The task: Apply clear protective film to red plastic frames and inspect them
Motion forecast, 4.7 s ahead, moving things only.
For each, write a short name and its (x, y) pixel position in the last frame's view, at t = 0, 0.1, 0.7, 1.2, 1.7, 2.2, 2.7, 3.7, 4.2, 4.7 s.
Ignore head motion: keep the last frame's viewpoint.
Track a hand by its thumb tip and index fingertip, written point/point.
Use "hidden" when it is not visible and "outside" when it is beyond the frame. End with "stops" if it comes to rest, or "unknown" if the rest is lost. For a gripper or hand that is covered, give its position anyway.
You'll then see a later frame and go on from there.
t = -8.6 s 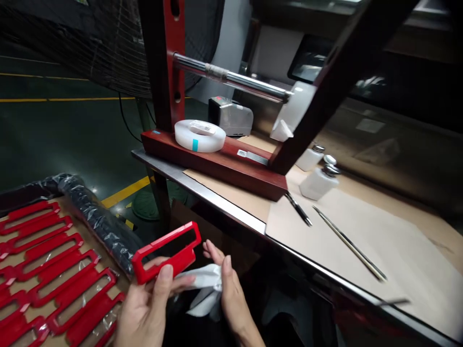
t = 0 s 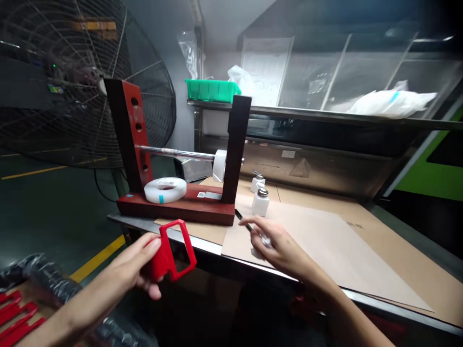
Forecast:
red plastic frame: (172, 251) (175, 236) (194, 197) (212, 197) (213, 196) (214, 196) (213, 195) (211, 196) (211, 198) (208, 199)
white wiping cloth: (260, 241) (261, 225) (235, 197) (238, 226) (238, 229) (235, 217) (239, 225) (291, 237) (272, 198) (245, 184)
metal utility knife: hidden hidden (295, 238) (295, 238) (295, 238) (295, 238) (295, 238) (282, 237) (257, 191) (233, 182)
left hand: (164, 237)/(172, 241) (169, 218)/(176, 226) (200, 172)/(200, 190) (224, 184)/(213, 194) (225, 189)/(213, 192) (226, 189)/(213, 192) (225, 189)/(213, 192) (221, 181)/(209, 192) (216, 182)/(205, 193) (215, 181)/(207, 193)
right hand: (252, 237)/(241, 230) (245, 216)/(240, 216) (222, 180)/(225, 183) (220, 208)/(224, 212) (221, 212)/(223, 216) (221, 213)/(225, 216) (231, 221)/(228, 193) (286, 244)/(289, 241) (262, 197)/(262, 195) (243, 184)/(243, 189)

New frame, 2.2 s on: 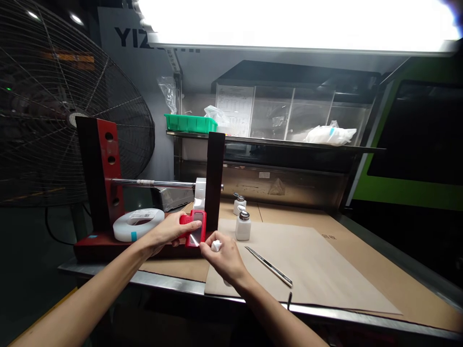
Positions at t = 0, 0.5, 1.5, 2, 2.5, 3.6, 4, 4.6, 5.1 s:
red plastic frame: (194, 228) (193, 228) (192, 229) (191, 230) (188, 232) (203, 259) (199, 245) (180, 226) (189, 225)
white wiping cloth: (217, 249) (220, 258) (275, 261) (252, 223) (226, 212) (250, 240) (229, 240) (216, 218) (216, 238)
metal utility knife: (269, 266) (269, 266) (266, 263) (237, 218) (214, 212) (250, 242) (270, 258) stops
left hand: (206, 220)/(193, 224) (205, 220)/(193, 224) (201, 212)/(189, 224) (197, 213)/(185, 226) (195, 213)/(187, 226) (206, 239)/(192, 253) (197, 229)/(191, 227) (170, 214)/(170, 211) (183, 209)/(180, 212)
right hand: (202, 247)/(206, 250) (212, 255)/(208, 225) (272, 270)/(274, 266) (242, 224)/(242, 221) (224, 212)/(224, 216) (233, 241)/(232, 247) (210, 248)/(210, 251) (202, 206)/(203, 215) (198, 224)/(202, 229)

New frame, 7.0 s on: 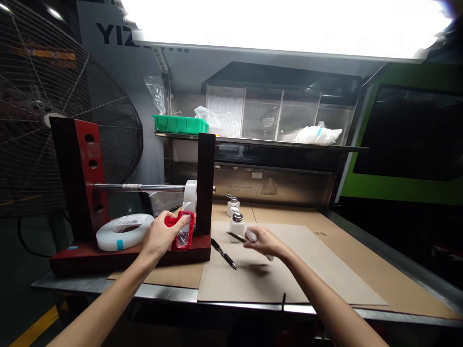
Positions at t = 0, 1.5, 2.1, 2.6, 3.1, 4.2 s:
red plastic frame: (182, 230) (172, 237) outside hidden hidden hidden
white wiping cloth: (252, 236) (249, 221) (234, 301) outside hidden outside
metal utility knife: (245, 240) (220, 222) (261, 288) hidden hidden hidden
left hand: (190, 216)/(177, 222) (183, 223)/(168, 232) (113, 313)/(97, 344) unknown
right hand: (245, 245)/(247, 242) (225, 221)/(220, 225) (212, 312)/(218, 317) unknown

